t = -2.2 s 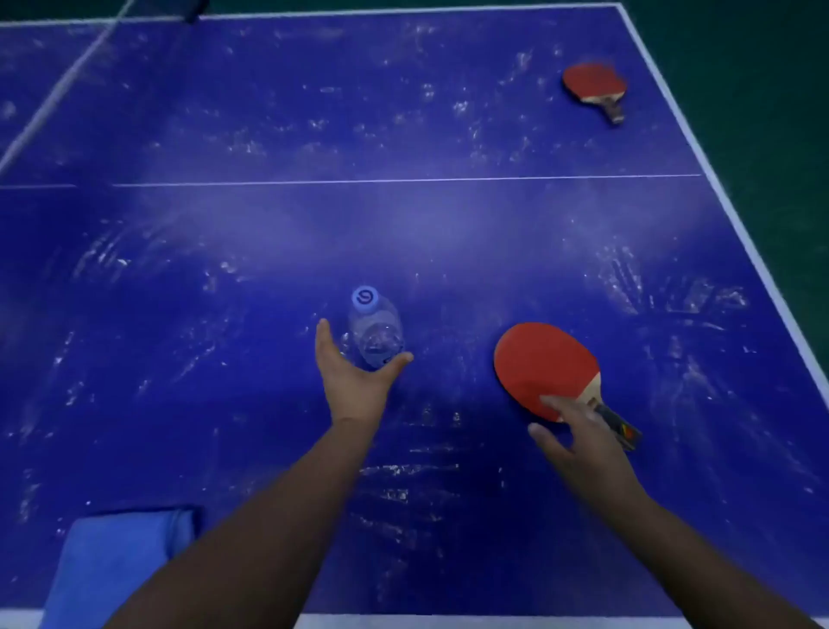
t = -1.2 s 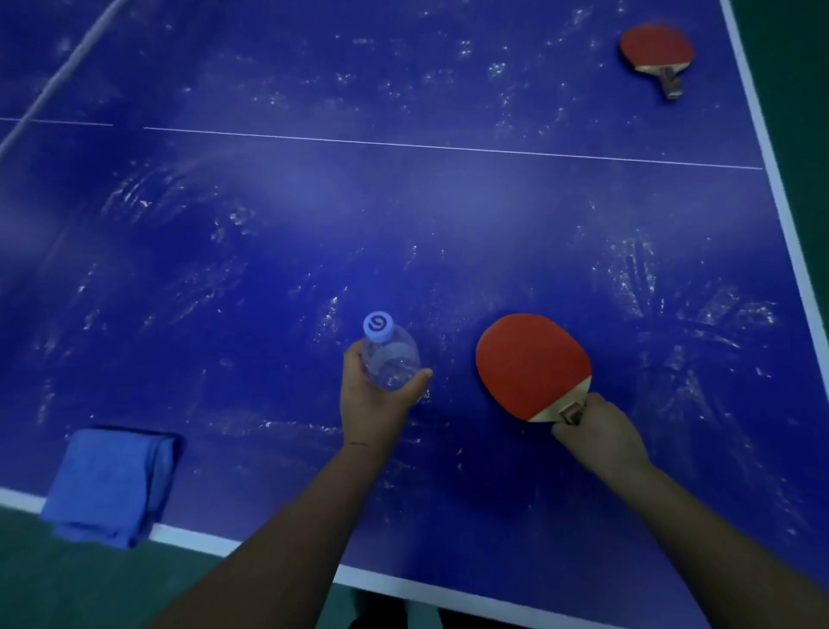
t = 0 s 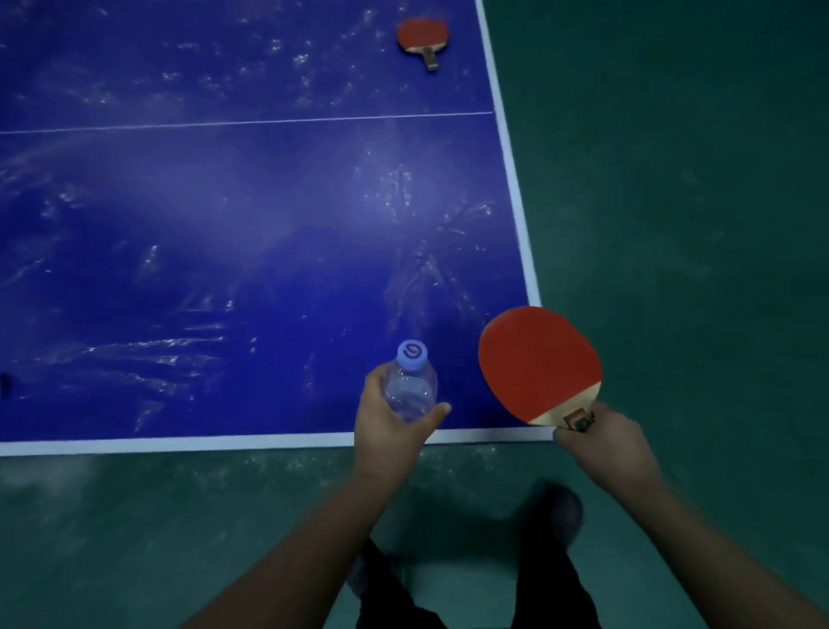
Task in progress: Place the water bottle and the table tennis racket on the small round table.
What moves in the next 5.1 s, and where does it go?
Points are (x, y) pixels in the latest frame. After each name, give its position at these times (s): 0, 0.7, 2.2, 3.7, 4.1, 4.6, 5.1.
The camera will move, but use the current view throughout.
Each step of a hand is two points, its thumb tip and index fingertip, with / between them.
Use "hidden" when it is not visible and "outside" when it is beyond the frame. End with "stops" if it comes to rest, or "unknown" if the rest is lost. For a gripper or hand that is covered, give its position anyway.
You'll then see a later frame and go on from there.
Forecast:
clear water bottle with blue cap: (411, 383) (571, 262) (425, 24) outside outside outside outside
red table tennis racket: (541, 368) (676, 233) (431, 10) outside (816, 1) outside outside
red table tennis racket: (424, 39) (424, 39) (424, 39) (552, 11) (770, 4) outside outside
left hand: (448, 406)/(401, 367) (608, 273)/(561, 259) (446, 21)/(416, 28) (565, 5)/outside outside outside outside
right hand: (560, 434)/(578, 437) (707, 282)/(719, 278) (433, 40)/(441, 47) (593, 38)/(602, 32) (795, 49)/(813, 42) outside outside

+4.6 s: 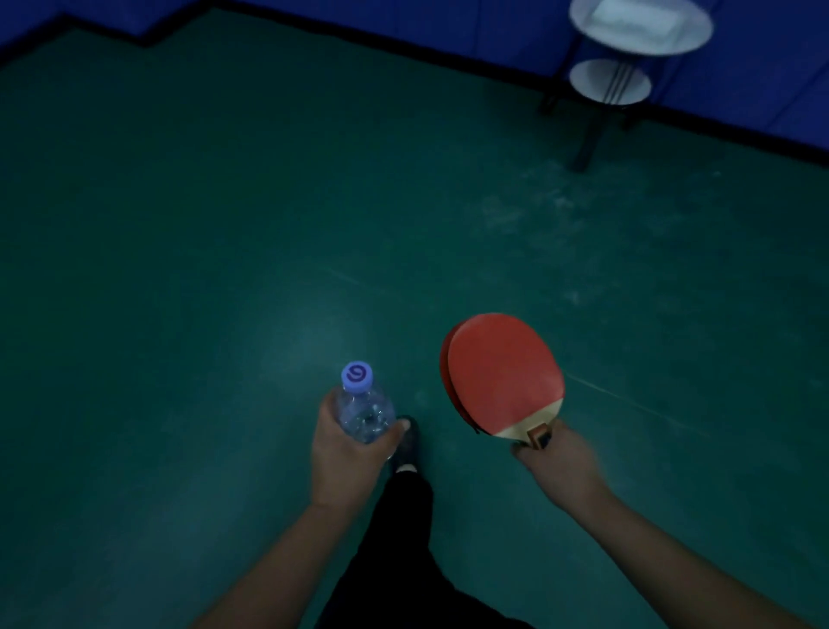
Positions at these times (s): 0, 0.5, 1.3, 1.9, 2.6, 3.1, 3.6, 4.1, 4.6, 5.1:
clear water bottle with blue cap: (364, 406) (455, 228) (564, 75) outside outside outside outside stops
red table tennis racket: (506, 377) (562, 245) (654, 87) (676, 3) outside (654, 4) (642, 8) stops
red table tennis racket: (447, 374) (520, 201) (631, 39) outside outside outside outside outside outside hidden
left hand: (405, 424)/(363, 392) (482, 221)/(464, 188) (602, 49)/(584, 32) outside outside outside outside outside outside (695, 27)/(677, 32)
right hand: (515, 448)/(533, 446) (564, 271)/(579, 267) (664, 90)/(676, 89) outside outside outside outside outside outside (690, 1)/(671, 5)

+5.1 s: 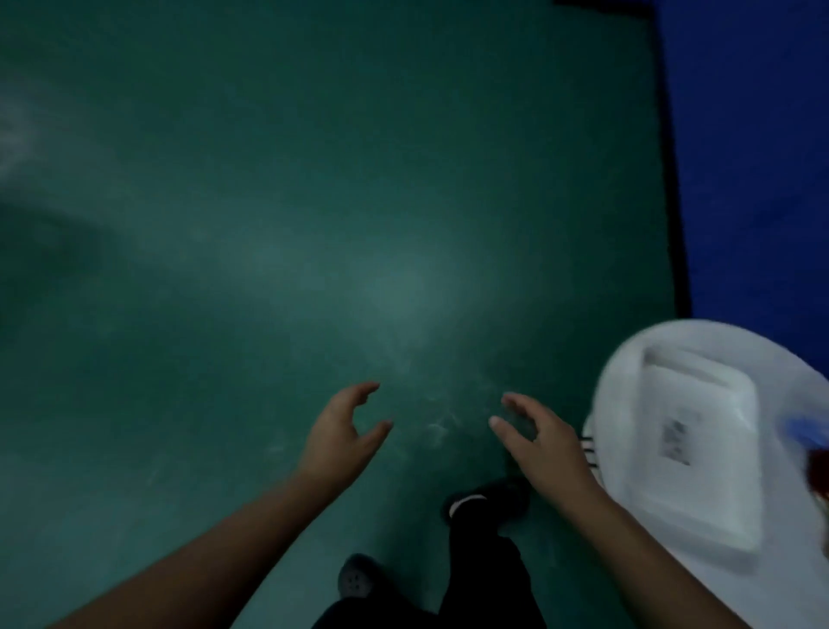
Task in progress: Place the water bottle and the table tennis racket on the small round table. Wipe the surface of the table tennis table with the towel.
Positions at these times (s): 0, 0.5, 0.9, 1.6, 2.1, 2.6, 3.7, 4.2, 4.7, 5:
left hand: (389, 427)/(375, 390) outside outside outside outside outside outside outside outside outside
right hand: (490, 425)/(500, 399) (62, 520)/(31, 496) outside outside outside outside outside outside outside outside

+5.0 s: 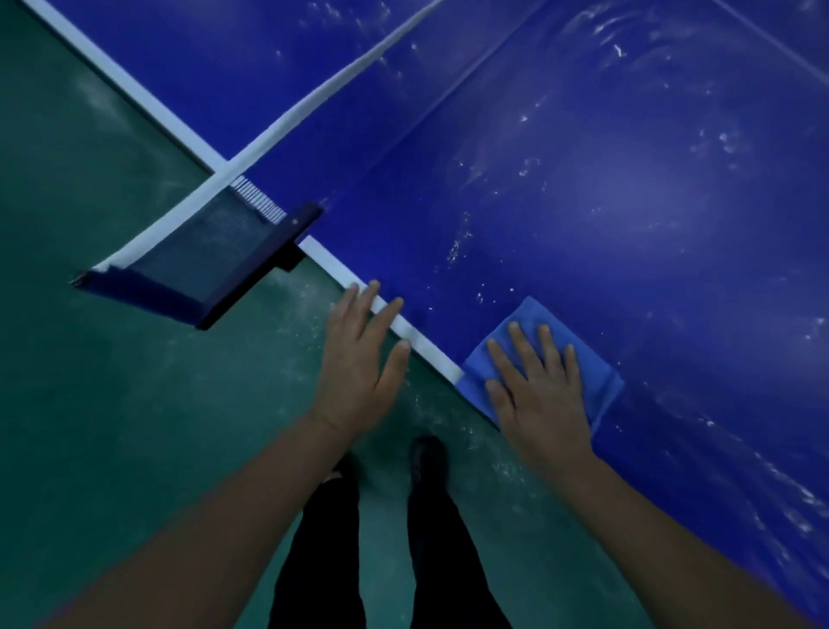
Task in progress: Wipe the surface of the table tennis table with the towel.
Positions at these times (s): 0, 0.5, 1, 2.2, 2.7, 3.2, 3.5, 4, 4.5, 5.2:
folded blue towel: (541, 368) (488, 281) (552, 265) (439, 202) (519, 227) (627, 295) (529, 277) (583, 238) (573, 235) (634, 204)
left hand: (404, 336)/(397, 304) (339, 278)/(333, 241) (322, 295)/(311, 254) (308, 285)/(298, 257) (299, 272)/(298, 245) (416, 267)/(420, 234) (422, 276)/(422, 232) (424, 276)/(423, 230) (425, 271)/(425, 230) (418, 229)/(411, 199)
right hand: (494, 378)/(496, 344) (451, 277)/(461, 248) (518, 241)/(540, 218) (399, 198)/(413, 171) (482, 204)/(502, 177) (597, 255)/(629, 240) (483, 281)/(488, 251) (541, 228)/(552, 202) (531, 221)/(546, 197) (593, 182)/(610, 162)

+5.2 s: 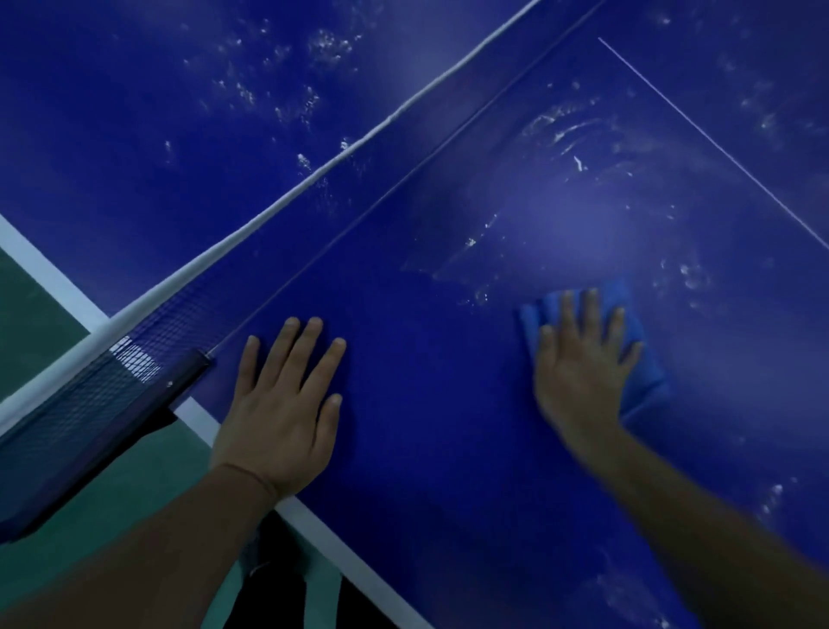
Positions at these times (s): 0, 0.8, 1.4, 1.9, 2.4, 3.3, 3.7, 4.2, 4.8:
folded blue towel: (592, 355) (610, 264) (507, 216) (546, 218) (640, 248) (481, 187) (508, 174) (544, 200) (476, 183)
left hand: (336, 390)/(332, 341) (329, 389)/(324, 338) (329, 388)/(321, 330) (332, 391)/(329, 339) (335, 391)/(330, 341) (397, 299)/(389, 246) (397, 304)/(394, 261) stops
right hand: (548, 329)/(568, 297) (571, 236)/(591, 215) (460, 198)/(478, 169) (503, 205)/(521, 175) (607, 215)/(635, 198) (433, 180)/(446, 147) (465, 179)/(475, 149) (507, 200)/(515, 169) (429, 180)/(439, 151)

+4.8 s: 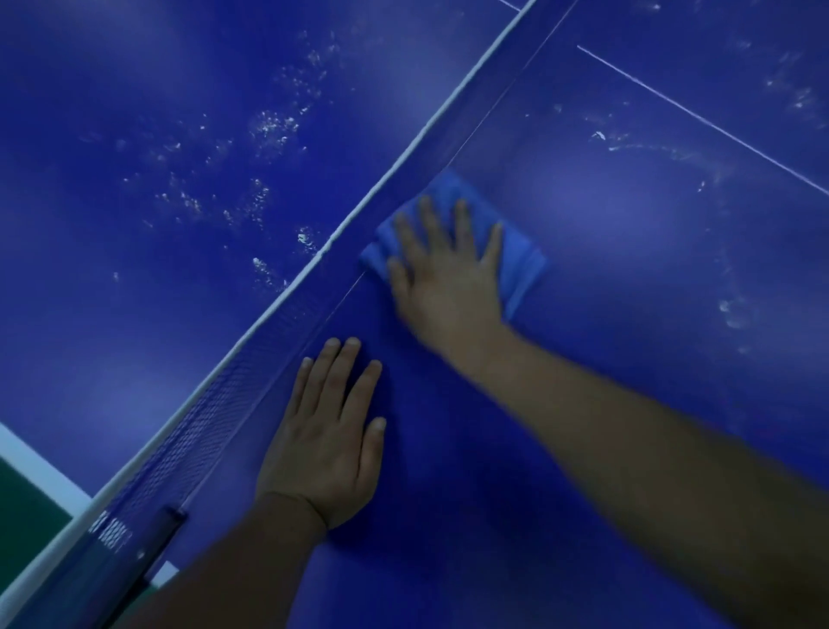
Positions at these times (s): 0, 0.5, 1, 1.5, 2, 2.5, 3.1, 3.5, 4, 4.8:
folded blue towel: (455, 252) (560, 226) (647, 182) (592, 111) (546, 133) (666, 139) (705, 179) outside (760, 223) outside
left hand: (378, 413)/(371, 362) (379, 416)/(369, 365) (482, 250)/(467, 205) (475, 257)/(467, 225) (477, 257)/(472, 230) (477, 260)/(472, 232) (480, 257)/(476, 226) (484, 254)/(477, 221) (487, 254)/(481, 216) (488, 256)/(486, 218)
right hand: (400, 261)/(408, 221) (509, 229)/(520, 192) (594, 169)/(609, 139) (544, 102)/(557, 76) (498, 138)/(502, 111) (628, 106)/(652, 87) (662, 154)/(681, 132) (813, 203)/outside (713, 199)/(729, 174) (788, 234)/(809, 205)

